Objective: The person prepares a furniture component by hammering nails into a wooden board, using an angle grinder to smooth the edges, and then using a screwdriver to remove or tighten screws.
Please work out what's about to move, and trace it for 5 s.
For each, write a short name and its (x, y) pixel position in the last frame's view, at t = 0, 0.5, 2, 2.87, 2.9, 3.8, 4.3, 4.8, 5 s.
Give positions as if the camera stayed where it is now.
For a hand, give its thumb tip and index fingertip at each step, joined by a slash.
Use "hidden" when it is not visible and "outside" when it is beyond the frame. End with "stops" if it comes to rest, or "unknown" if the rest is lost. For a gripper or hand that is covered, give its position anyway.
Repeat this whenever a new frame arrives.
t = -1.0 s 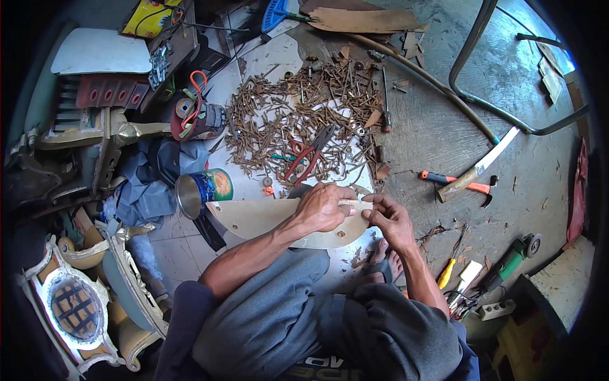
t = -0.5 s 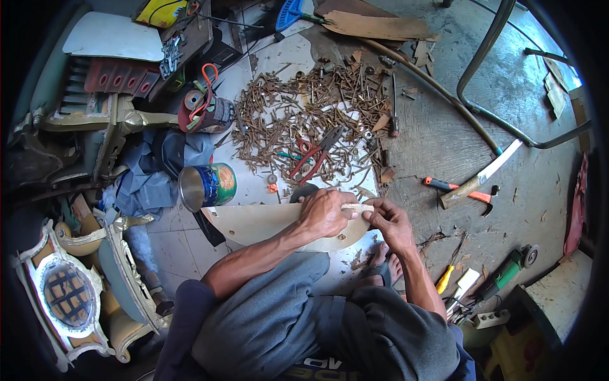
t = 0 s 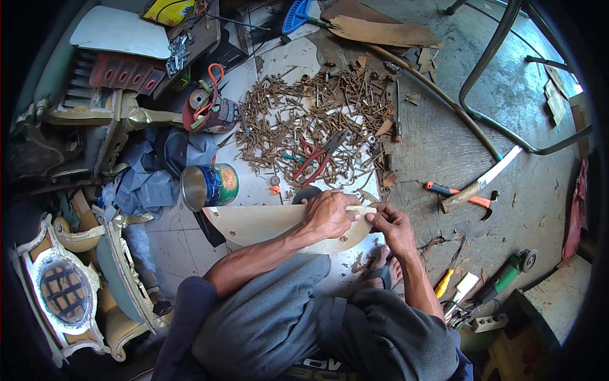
left hand: (358, 215)/(355, 205) (358, 215)/(356, 206) (343, 212)/(341, 206) (341, 199)/(340, 197) (340, 198)/(340, 197) (341, 200)/(341, 198) (349, 205)/(347, 201) (357, 211)/(356, 202) (353, 205)/(352, 197)
right hand: (370, 215)/(368, 212) (370, 215)/(369, 214) (363, 211)/(361, 210) (350, 216)/(354, 207) (350, 216)/(355, 208) (355, 207)/(353, 203) (355, 212)/(353, 210) (376, 214)/(377, 209) (385, 211)/(383, 208)

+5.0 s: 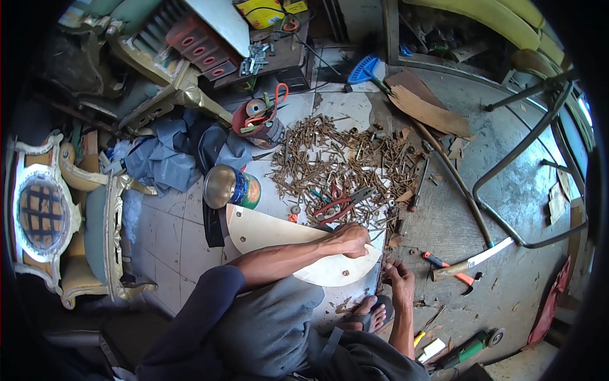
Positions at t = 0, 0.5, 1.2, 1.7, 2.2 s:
beige half-round wooden board: (300, 247) (319, 228) (346, 222) stops
left hand: (362, 254)/(363, 247) (361, 242)/(362, 233) (386, 223)/(386, 217) (387, 222)/(388, 215) (387, 204)/(390, 192)
right hand: (389, 266)/(387, 264) (387, 271)/(385, 266) (384, 292)/(382, 287) (383, 291)/(376, 290) (415, 335)/(414, 331)

